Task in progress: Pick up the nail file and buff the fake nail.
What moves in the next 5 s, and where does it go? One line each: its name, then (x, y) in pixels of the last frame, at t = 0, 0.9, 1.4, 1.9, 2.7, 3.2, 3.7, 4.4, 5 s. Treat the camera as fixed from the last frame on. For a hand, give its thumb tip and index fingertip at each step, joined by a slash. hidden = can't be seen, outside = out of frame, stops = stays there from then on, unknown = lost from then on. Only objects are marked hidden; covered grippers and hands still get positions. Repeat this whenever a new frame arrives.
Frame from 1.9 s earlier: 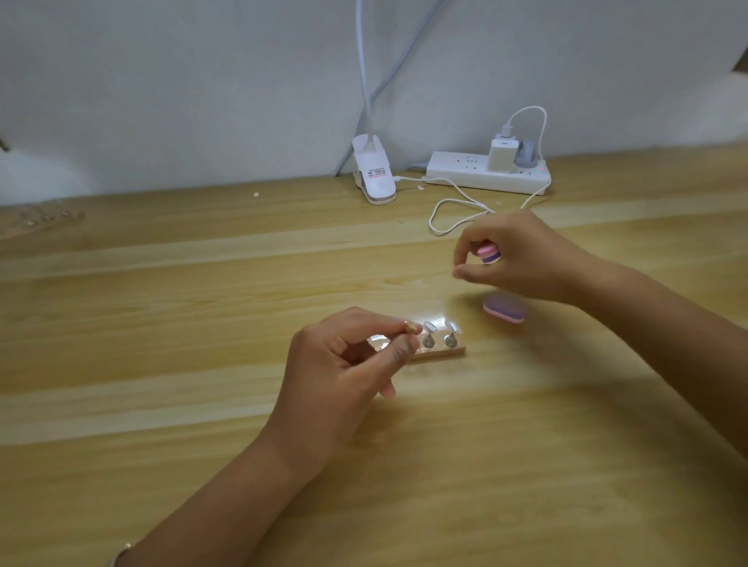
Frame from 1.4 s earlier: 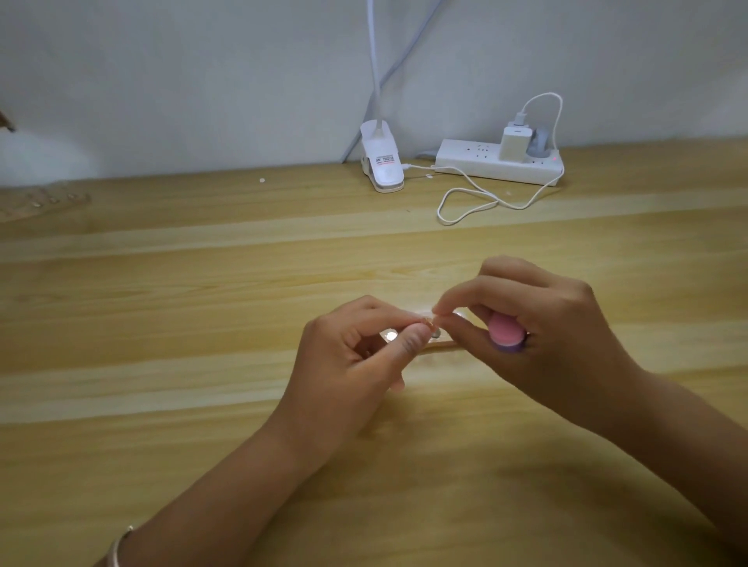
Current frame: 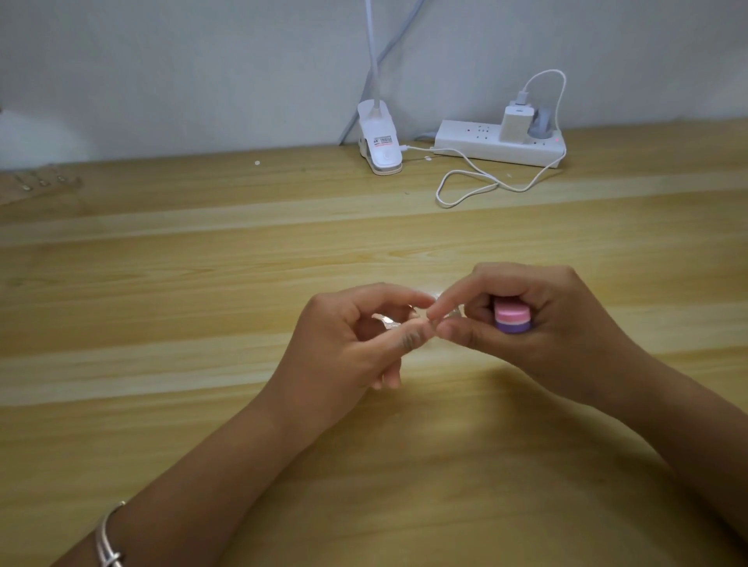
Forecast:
pink and purple nail buffer block: (512, 314) (505, 318) (507, 325) (501, 324) (455, 312) (432, 305) (433, 304) (414, 331) (419, 338)
clear fake nail on a metal peg: (424, 314) (423, 317) (419, 315) (421, 319) (413, 303) hidden hidden hidden hidden
left hand: (429, 326)/(435, 308) (431, 324)/(432, 343) (425, 328)/(424, 360) (438, 327)/(454, 356) (414, 307)/(414, 300) (415, 317)/(419, 304) (420, 322)/(420, 305) (418, 323)/(420, 306) (427, 332)/(425, 315)
right hand: (438, 326)/(431, 313) (442, 325)/(435, 329) (433, 334)/(441, 342) (432, 329)/(438, 337) (466, 288)/(452, 257) (432, 311)/(417, 287) (439, 307)/(425, 291) (438, 316)/(413, 299) (443, 316)/(418, 309)

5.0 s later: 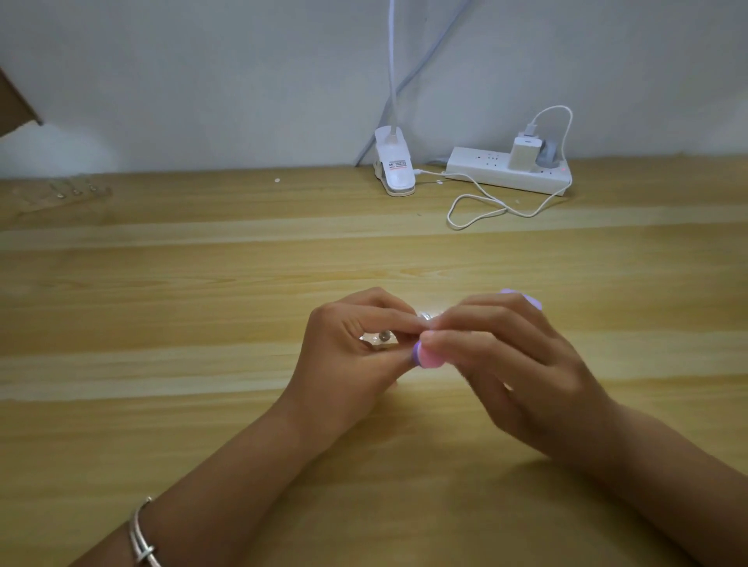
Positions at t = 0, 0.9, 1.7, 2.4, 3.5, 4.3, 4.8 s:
pink and purple nail buffer block: (432, 352) (440, 345) (460, 300) (447, 327) (433, 343) (450, 324) (441, 339)
left hand: (440, 347)/(439, 331) (454, 353)/(447, 334) (432, 341)/(436, 330) (435, 343)/(435, 328) (430, 346)/(434, 331) (433, 338)/(438, 326) (437, 333)/(443, 321)
right hand: (456, 332)/(432, 325) (459, 330)/(441, 322) (475, 307)/(461, 289) (461, 319)/(442, 314) (455, 327)/(434, 327) (468, 317)/(451, 310) (458, 328)/(441, 323)

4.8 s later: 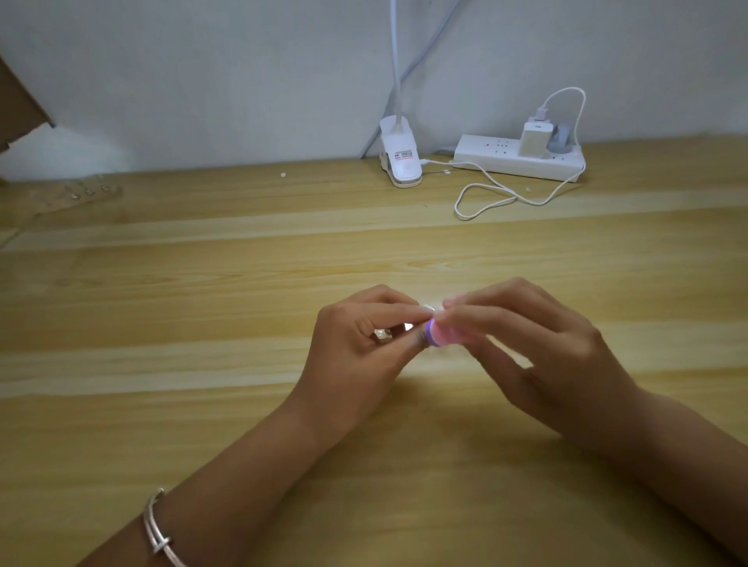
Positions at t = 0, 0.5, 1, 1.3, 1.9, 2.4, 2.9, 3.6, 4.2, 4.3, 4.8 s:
pink and purple nail buffer block: (445, 332) (449, 321) (449, 323) (435, 344) (443, 341) (462, 312) (458, 325) (458, 328) (475, 304) (462, 323) (464, 316)
left hand: (441, 326)/(447, 314) (438, 331)/(445, 315) (440, 329)/(451, 312) (433, 326)/(446, 310) (435, 325)/(448, 321) (439, 319)/(457, 323) (435, 323)/(449, 341) (437, 321)/(446, 356) (436, 317)/(444, 349) stops
right hand: (463, 321)/(446, 316) (469, 314)/(449, 305) (472, 313)/(450, 310) (462, 327)/(438, 330) (462, 330)/(443, 323) (473, 311)/(460, 299) (479, 313)/(459, 307) (468, 320)/(456, 310) (487, 302)/(472, 291) (473, 318)/(458, 305) (484, 307)/(465, 304)

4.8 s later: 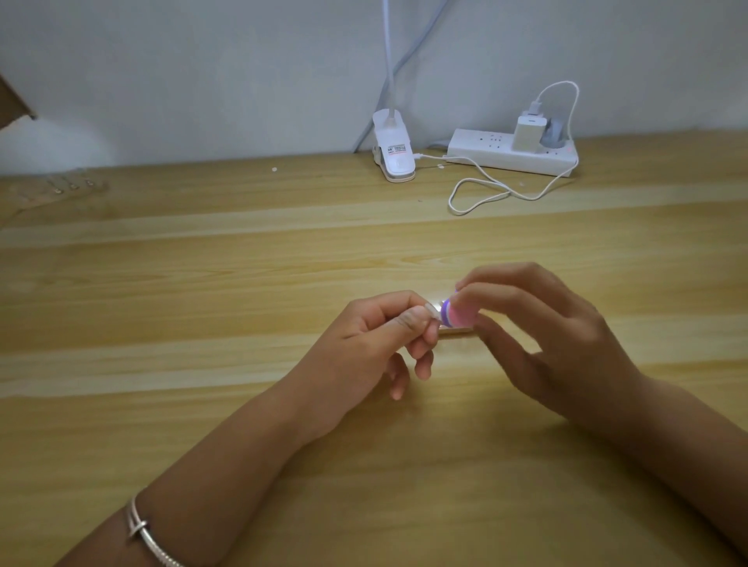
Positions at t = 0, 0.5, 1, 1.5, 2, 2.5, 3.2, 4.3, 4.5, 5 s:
pink and purple nail buffer block: (459, 312) (439, 337) (462, 308) (439, 337) (454, 317) (454, 307) (441, 329) (460, 305) (445, 335) (459, 321)
left hand: (428, 312)/(438, 345) (432, 312)/(443, 345) (430, 314)/(430, 345) (433, 318)/(434, 352) (431, 314)/(428, 345) (437, 335)/(446, 332) (439, 329)/(448, 329) (427, 328)/(437, 324) (429, 327)/(439, 318) (427, 324)/(436, 317)
right hand: (479, 303)/(460, 300) (469, 316)/(443, 313) (484, 300)/(463, 301) (467, 318)/(444, 312) (480, 302)/(454, 301) (475, 301)/(453, 295) (468, 316)/(445, 315) (488, 294)/(462, 290) (472, 319)/(443, 315) (479, 309)/(454, 300)

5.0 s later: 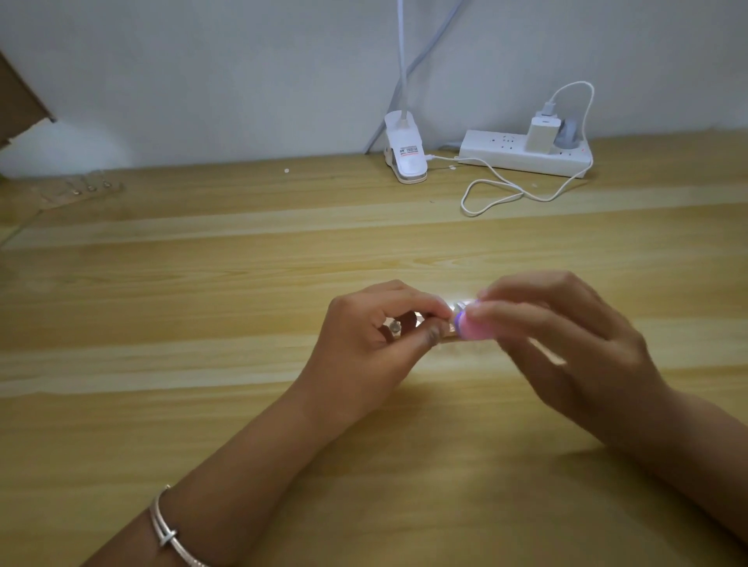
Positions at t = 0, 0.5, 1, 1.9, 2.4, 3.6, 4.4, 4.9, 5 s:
pink and purple nail buffer block: (476, 323) (489, 288) (499, 274) (473, 304) (469, 304) (459, 331) (467, 310) (475, 301) (462, 322)
clear fake nail on a metal peg: (451, 324) (456, 318) (402, 271) (416, 317) (415, 323) hidden hidden hidden hidden
left hand: (443, 325)/(453, 319) (448, 329)/(451, 323) (405, 285)/(406, 277) (425, 331)/(425, 319) (441, 327)/(446, 321) (449, 322)/(464, 311) (454, 318)/(468, 310) stops
right hand: (496, 311)/(471, 301) (503, 289)/(484, 282) (516, 276)/(497, 268) (487, 309)/(468, 296) (477, 318)/(461, 292) (478, 322)/(457, 313) (483, 306)/(464, 291) (487, 303)/(474, 285) (475, 313)/(460, 300)

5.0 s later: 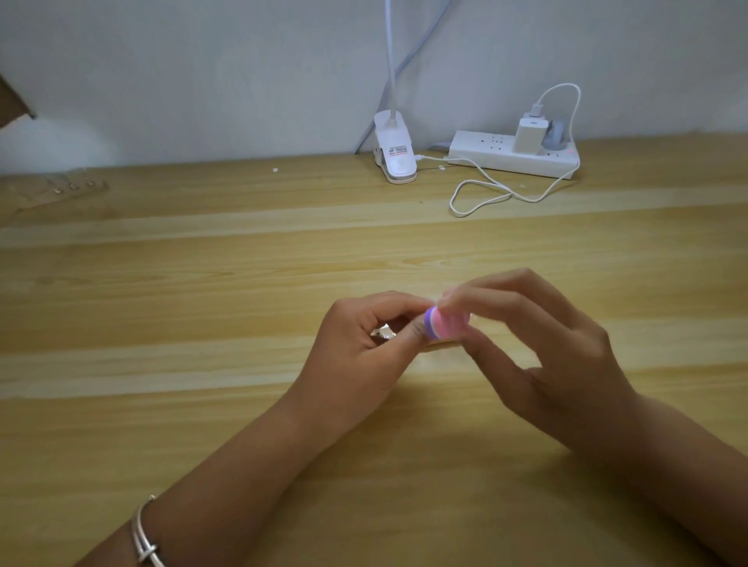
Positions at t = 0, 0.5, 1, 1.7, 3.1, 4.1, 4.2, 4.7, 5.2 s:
pink and purple nail buffer block: (446, 323) (459, 305) (449, 326) (458, 310) (433, 349) (436, 345) (459, 305) (436, 338) (455, 312)
left hand: (443, 316)/(456, 313) (433, 311)/(448, 314) (436, 314)/(452, 319) (435, 318)/(451, 323) (429, 314)/(440, 345) (432, 326)/(437, 358) (430, 323)/(434, 350) (432, 318)/(438, 345) (433, 323)/(439, 354)
right hand: (460, 314)/(445, 301) (470, 304)/(458, 290) (466, 316)/(447, 303) (472, 307)/(453, 295) (464, 321)/(437, 325) (469, 320)/(434, 318) (487, 298)/(462, 285) (473, 317)/(443, 304) (484, 302)/(460, 284)

